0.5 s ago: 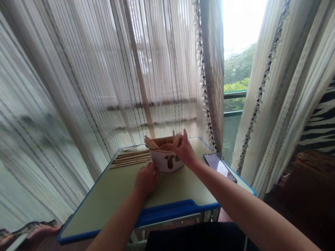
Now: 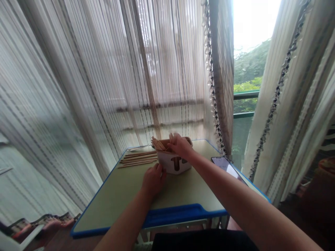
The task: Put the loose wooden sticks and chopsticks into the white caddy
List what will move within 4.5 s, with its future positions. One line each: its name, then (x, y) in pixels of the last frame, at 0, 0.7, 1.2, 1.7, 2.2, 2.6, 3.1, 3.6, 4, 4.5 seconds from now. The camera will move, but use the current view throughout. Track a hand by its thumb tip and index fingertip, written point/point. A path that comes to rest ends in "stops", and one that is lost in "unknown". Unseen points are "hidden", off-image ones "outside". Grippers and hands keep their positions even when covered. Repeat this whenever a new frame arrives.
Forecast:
pale flat wooden stick: hidden hidden hidden hidden (139, 164) (138, 165) (133, 176) (139, 178) (145, 180) (149, 179)
left hand: (164, 169)/(163, 171) (164, 170)/(163, 173) (164, 171)/(163, 172) (164, 171)/(163, 172) (152, 169)/(147, 164) (147, 169)/(143, 164) (140, 171)/(140, 170) (147, 169)/(148, 171) (153, 174)/(155, 176) (156, 174)/(158, 175)
right hand: (169, 144)/(173, 137) (168, 136)/(169, 139) (163, 148)/(168, 148) (168, 145)/(167, 144) (173, 160)/(170, 153) (173, 169)/(172, 166) (173, 169)/(172, 168) (169, 176)/(169, 177) (166, 174)/(167, 171) (170, 170)/(170, 169)

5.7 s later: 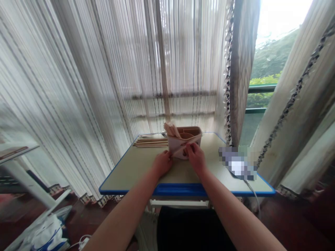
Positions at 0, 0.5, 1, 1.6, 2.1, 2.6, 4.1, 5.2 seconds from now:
pale flat wooden stick: (185, 144) (196, 124) (185, 130) stops
pale flat wooden stick: hidden hidden hidden (152, 146) (152, 147) (155, 151) (179, 142) (195, 129)
left hand: (171, 159)/(172, 157) (170, 159)/(172, 158) (171, 159)/(172, 158) (163, 154)/(157, 148) (158, 150)/(157, 146) (155, 150)/(157, 150) (166, 149)/(168, 147) (170, 151)/(169, 151)
right hand: (189, 144)/(188, 148) (196, 123)/(195, 126) (185, 134)/(184, 138) (183, 140)/(182, 133) (183, 140)/(188, 129) (188, 140)/(190, 132) (187, 142)/(194, 130) (188, 137)/(187, 131)

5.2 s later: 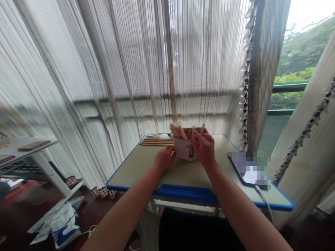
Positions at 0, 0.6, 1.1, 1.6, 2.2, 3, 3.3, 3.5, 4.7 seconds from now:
pale flat wooden stick: (202, 130) (200, 132) (200, 132) (190, 135) (183, 134) hidden hidden hidden hidden
bunch of brown chopsticks: (157, 142) (157, 142) (157, 142) (157, 142) (157, 142) (157, 142) (157, 142) (155, 143) (153, 149)
left hand: (175, 153)/(174, 152) (170, 156)/(167, 154) (172, 154)/(174, 147) (172, 154)/(174, 147) (175, 154)/(175, 148) (167, 153)/(170, 148) (163, 146)/(163, 144) (164, 147)/(163, 147) (164, 147)/(158, 146)
right hand: (194, 139)/(194, 132) (191, 142)/(190, 138) (204, 137)/(202, 136) (192, 141)/(191, 137) (185, 144)/(188, 134) (195, 140)/(202, 131) (194, 140)/(198, 133) (194, 140)/(198, 133) (195, 143)/(202, 132)

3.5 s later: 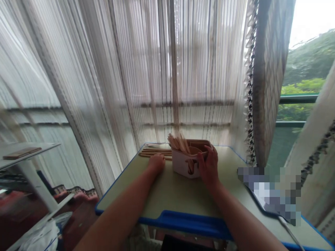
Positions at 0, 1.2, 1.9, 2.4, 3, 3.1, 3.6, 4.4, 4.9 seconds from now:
bunch of brown chopsticks: (155, 154) (153, 161) (134, 185) (154, 194) (157, 191) (157, 192) (158, 192) stops
brown wooden chopstick: hidden hidden hidden hidden (173, 185) (176, 183) (195, 183) (187, 169) (190, 172)
left hand: (165, 159)/(164, 159) (166, 159)/(159, 157) (146, 183)/(144, 178) (165, 199)/(166, 185) (168, 198)/(166, 185) (168, 196)/(166, 185) (166, 193)/(169, 189) (165, 192)/(166, 191) (163, 189)/(164, 189)
right hand: (200, 154)/(205, 146) (202, 157)/(210, 146) (196, 184)/(198, 173) (190, 193)/(189, 186) (199, 189)/(196, 188) (205, 185)/(201, 183) (235, 174)/(232, 170) (184, 180)/(180, 176) (190, 183)/(185, 178)

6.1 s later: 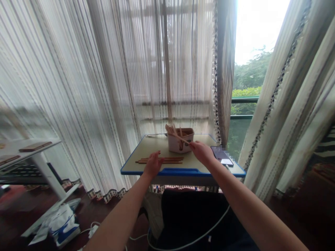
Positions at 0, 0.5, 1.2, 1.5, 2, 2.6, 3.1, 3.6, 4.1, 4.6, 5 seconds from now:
brown wooden chopstick: (186, 142) (199, 112) (187, 109) (189, 109) (179, 120) (177, 122) stops
brown wooden chopstick: hidden hidden hidden hidden hidden hidden hidden (164, 160) (165, 158) (184, 150) (185, 151)
left hand: (163, 159)/(162, 153) (172, 144)/(168, 136) (172, 143)/(170, 136) (172, 142)/(170, 136) (170, 141)/(168, 136) (169, 141)/(167, 136) (168, 145)/(159, 137) (158, 150)/(159, 148) (160, 148)/(160, 148) (168, 154)/(169, 152) (168, 149)/(168, 149)
right hand: (191, 146)/(190, 147) (196, 115)/(193, 114) (186, 110)/(185, 110) (187, 112)/(186, 112) (180, 124)/(179, 125) (177, 123)/(177, 123) (182, 124)/(183, 123) (179, 153)/(178, 150) (183, 155)/(182, 156) (199, 147)/(200, 147) (190, 152)/(189, 150)

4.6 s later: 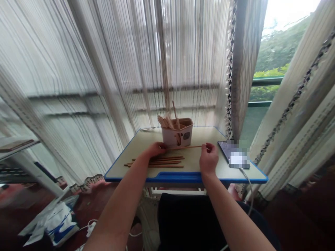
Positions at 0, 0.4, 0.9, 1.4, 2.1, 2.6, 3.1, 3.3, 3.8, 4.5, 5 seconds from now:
brown wooden chopstick: (175, 114) (175, 114) (175, 114) (175, 114) (175, 114) (174, 113) (174, 114) (182, 111) (181, 110) (178, 112) (174, 112)
brown wooden chopstick: (186, 147) (187, 148) (202, 131) (210, 75) (181, 105) (175, 115) (175, 115) (182, 114) (180, 113) (179, 115) (176, 115)
left hand: (166, 152)/(167, 150) (166, 147)/(166, 146) (162, 136)/(159, 134) (167, 142)/(164, 136) (168, 141)/(166, 137) (167, 141)/(166, 138) (168, 141)/(166, 137) (168, 141)/(166, 138) (168, 141)/(166, 138) (167, 141)/(165, 138) (164, 139)/(163, 137)
right hand: (206, 145)/(206, 144) (193, 151)/(192, 147) (198, 142)/(194, 142) (193, 90)/(192, 92) (180, 114)/(179, 115) (176, 114)/(174, 112) (174, 111)/(173, 112) (180, 106)/(179, 106) (179, 105)/(179, 105) (177, 109)/(177, 109) (174, 108)/(175, 107)

